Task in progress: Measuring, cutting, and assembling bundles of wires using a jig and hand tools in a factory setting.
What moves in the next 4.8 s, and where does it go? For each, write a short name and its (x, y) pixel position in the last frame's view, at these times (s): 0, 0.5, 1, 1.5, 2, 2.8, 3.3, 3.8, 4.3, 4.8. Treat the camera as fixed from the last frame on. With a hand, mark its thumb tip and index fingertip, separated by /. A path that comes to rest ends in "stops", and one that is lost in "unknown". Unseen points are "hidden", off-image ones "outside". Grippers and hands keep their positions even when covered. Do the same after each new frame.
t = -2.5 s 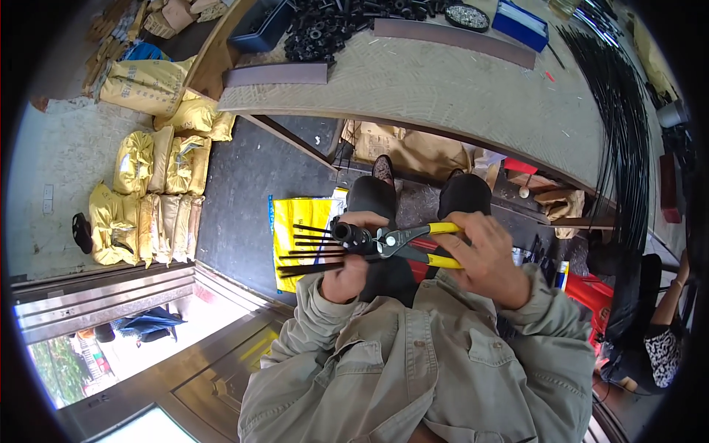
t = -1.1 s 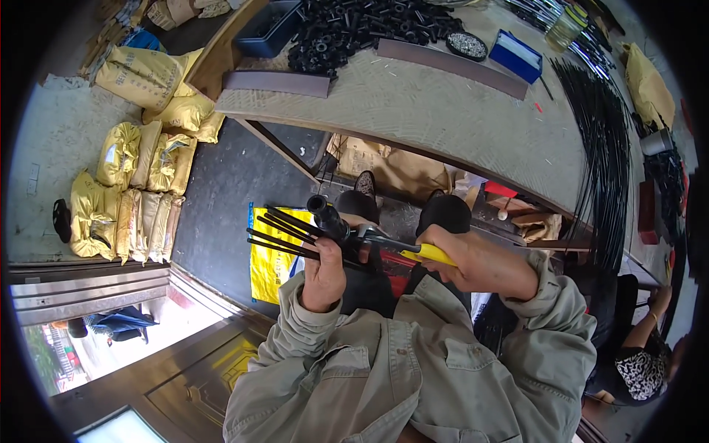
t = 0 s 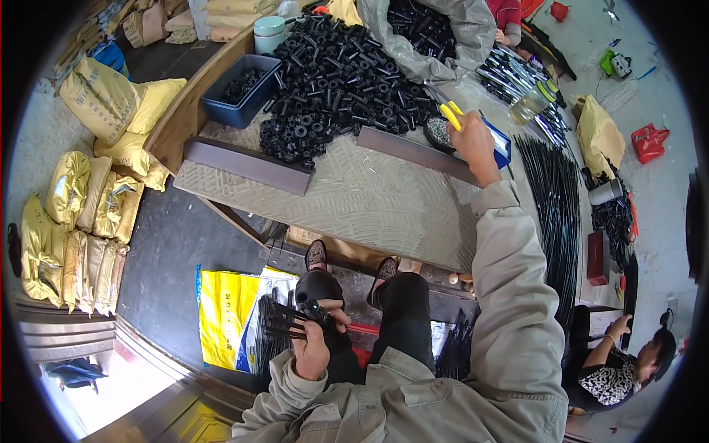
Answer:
yellow-handled end-cutting pliers: (445, 107) (463, 201) (447, 338) (475, 360) (464, 374) (437, 359) (411, 363) (406, 363) (400, 361) (426, 383)
black umbrella rib bundle with runner: (299, 318) (309, 337) (368, 389) (381, 402) (378, 406) (343, 393) (334, 386) (323, 387) (322, 386) (341, 403)
left hand: (308, 318)/(335, 302) (327, 335)/(352, 307) (382, 394)/(391, 361) (397, 409)/(406, 377) (397, 413)/(404, 381) (369, 397)/(385, 366) (349, 394)/(370, 361) (335, 399)/(364, 361) (340, 398)/(354, 348) (357, 412)/(373, 370)
right hand: (450, 128)/(456, 124) (427, 254)/(423, 249) (395, 361)/(404, 352) (423, 389)/(417, 377) (412, 400)/(410, 383) (405, 375)/(410, 370) (436, 358)/(426, 350) (438, 353)/(426, 337) (428, 361)/(421, 351) (447, 388)/(439, 378)

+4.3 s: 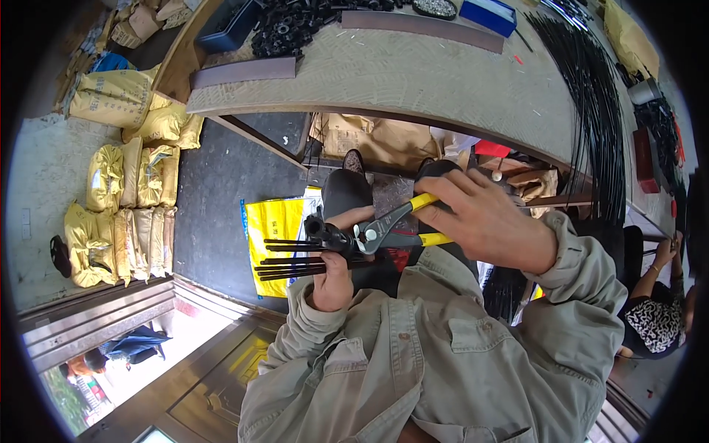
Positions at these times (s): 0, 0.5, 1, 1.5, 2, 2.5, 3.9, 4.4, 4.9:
yellow-handled end-cutting pliers: (408, 224) (438, 252) (461, 75) (467, 73) stops
black umbrella rib bundle with runner: (314, 251) (333, 272) (308, 237) (512, 168) (393, 201) (357, 211) (439, 144) (422, 141) (422, 147)
black plastic notched hub: hidden hidden hidden hidden hidden hidden (452, 117) (438, 114) (418, 119)
left hand: (324, 256)/(358, 215) (342, 276)/(381, 240) (319, 229)/(331, 210) (382, 196)/(396, 200) (404, 218)/(391, 185) (355, 217)/(359, 201) (455, 151)/(446, 129) (438, 150)/(422, 125) (416, 144)/(404, 116)
right hand: (444, 228)/(432, 212) (470, 264)/(458, 248) (469, 91)/(475, 80) (481, 171)/(461, 160) (391, 213)/(387, 191) (375, 174)/(372, 173) (471, 122)/(464, 111) (443, 125)/(453, 107) (443, 125)/(439, 105)

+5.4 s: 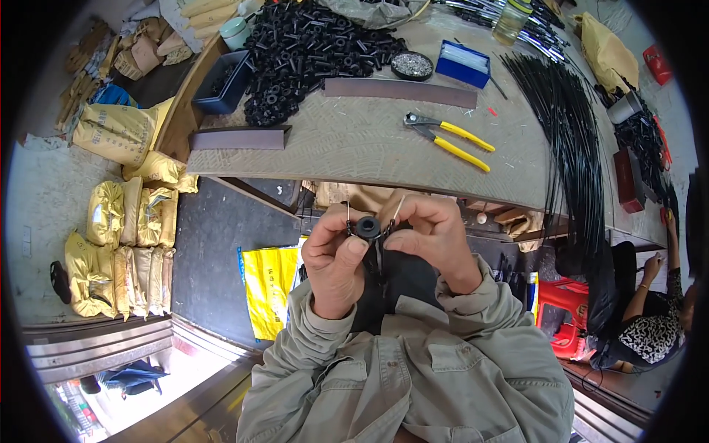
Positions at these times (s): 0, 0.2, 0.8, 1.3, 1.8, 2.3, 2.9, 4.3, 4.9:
yellow-handled end-cutting pliers: (442, 134) (442, 134) (442, 134) (442, 134) (442, 134) (442, 134) (441, 135) (393, 285) (408, 308)
black umbrella rib bundle with runner: (373, 249) (360, 263) (343, 314) (332, 295) (314, 304) (314, 318) (323, 291) (326, 297) (350, 327)
black plastic notched hub: (367, 227) (349, 247) (340, 307) (334, 287) (311, 298) (309, 315) (318, 285) (323, 290) (345, 326)
left hand: (357, 245)/(354, 217) (344, 266)/(340, 243) (328, 321)/(341, 300) (330, 299)/(330, 280) (320, 298)/(309, 269) (325, 322)/(313, 296) (308, 297)/(345, 281) (321, 301)/(337, 271) (380, 347)/(367, 295)
right hand: (385, 242)/(387, 224) (360, 279)/(368, 260) (356, 326)/(360, 300) (343, 296)/(346, 275) (341, 301)/(334, 292) (344, 302)/(336, 293) (442, 151)/(456, 137) (398, 269)/(400, 261) (431, 305)/(421, 275)

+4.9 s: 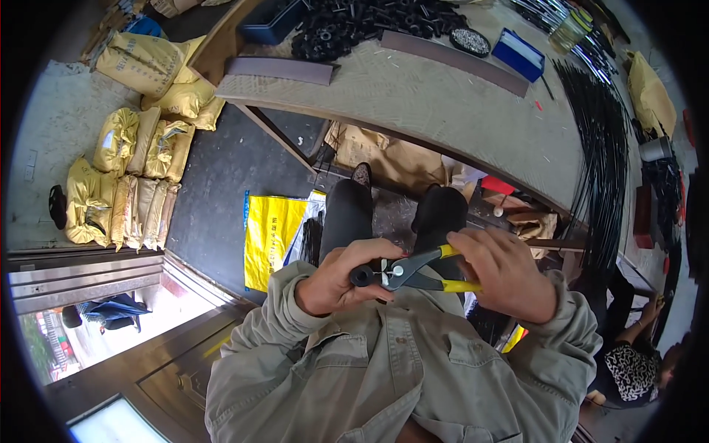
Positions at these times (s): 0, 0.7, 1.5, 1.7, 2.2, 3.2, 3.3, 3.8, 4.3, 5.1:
yellow-handled end-cutting pliers: (432, 269) (432, 274) (453, 149) (487, 31) (467, 22) (499, 220) (513, 230) (487, 278) (479, 245) (421, 241)
black umbrella rib bundle with runner: (367, 278) (374, 270) (351, 222) (373, 217) (357, 202) (407, 265) (406, 272) (403, 280) (391, 276) (329, 252)
black plastic notched hub: (361, 276) (370, 268) (348, 216) (372, 211) (355, 198) (406, 261) (405, 268) (403, 275) (391, 271) (323, 243)
left hand: (394, 307)/(395, 244) (388, 319)/(412, 258) (347, 219)/(376, 191) (365, 216)/(395, 195) (346, 202)/(378, 187) (399, 274)/(426, 233) (402, 284)/(431, 248) (402, 296)/(422, 256) (387, 292)/(407, 251) (308, 255)/(354, 231)
right hand: (453, 272)/(453, 236) (478, 316)/(449, 279) (446, 180)/(443, 172) (479, 54)/(482, 51) (475, 43)/(481, 39) (424, 237)/(432, 229) (433, 250)/(437, 246) (407, 286)/(425, 262) (405, 261)/(412, 258) (448, 241)/(436, 226)

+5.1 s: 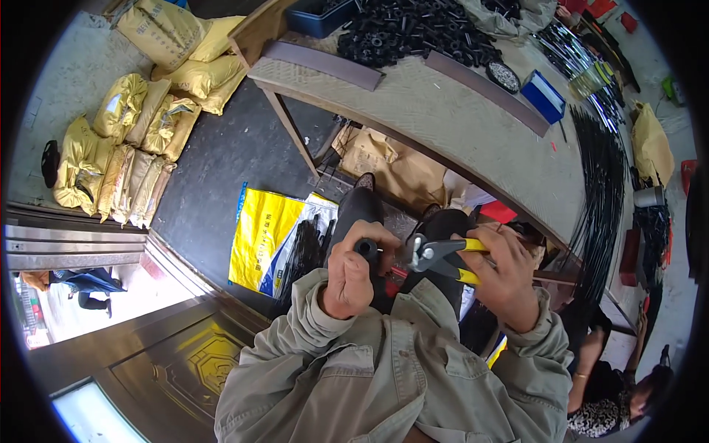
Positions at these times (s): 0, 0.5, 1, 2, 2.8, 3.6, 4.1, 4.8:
yellow-handled end-cutting pliers: (452, 258) (442, 249) (436, 247) (527, 161) (538, 157) stops
black umbrella rib bundle with runner: (370, 259) (379, 257) (381, 251) (217, 255) (315, 254) hidden hidden hidden
black plastic notched hub: (366, 249) (375, 250) (379, 245) (92, 283) hidden hidden hidden hidden
bundle of loose black umbrella ribs: hidden hidden hidden hidden hidden (601, 194) (626, 138) (538, 82)
left hand: (357, 260)/(391, 241) (365, 256)/(395, 237) (376, 250)/(402, 224) (85, 309)/(88, 245) (320, 208)/(314, 197) (353, 222)/(351, 212) (473, 208)/(476, 204) (551, 72)/(561, 69)
right hand: (472, 261)/(466, 246) (476, 240)/(474, 220) (471, 259)/(465, 242) (527, 177)/(529, 160) (585, 198)/(598, 199) (604, 173)/(600, 177) (632, 109)/(628, 118) (571, 187)/(572, 189)

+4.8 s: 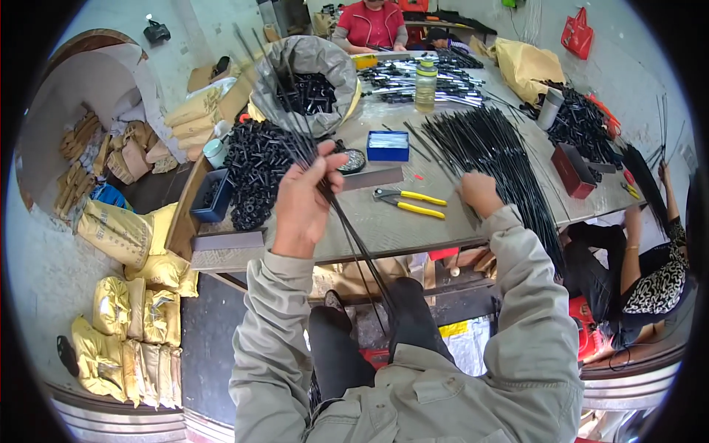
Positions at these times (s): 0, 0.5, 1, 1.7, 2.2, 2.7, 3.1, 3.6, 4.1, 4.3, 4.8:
bundle of loose black umbrella ribs: (321, 177) (336, 163) (313, 154) (322, 172) (299, 228) (323, 245) (324, 248) (332, 236) (330, 234) (330, 230) (328, 237)
left hand: (321, 163)/(333, 147) (350, 160)/(357, 145) (322, 149)/(330, 138) (333, 176)/(343, 160) (307, 218)/(311, 203) (326, 186)/(333, 167) (319, 279)/(320, 227) (340, 270)/(340, 230) (342, 266)/(340, 229) (337, 258)/(336, 223) (330, 253)/(334, 224)
right hand: (462, 187)/(466, 187) (429, 139)/(433, 139) (377, 212)/(371, 189) (352, 216)/(348, 218) (338, 291)/(323, 294) (339, 296)/(328, 297) (340, 299)/(333, 301) (374, 212)/(376, 210) (394, 140)/(393, 144) (373, 143)/(371, 142) (355, 172)/(351, 173)

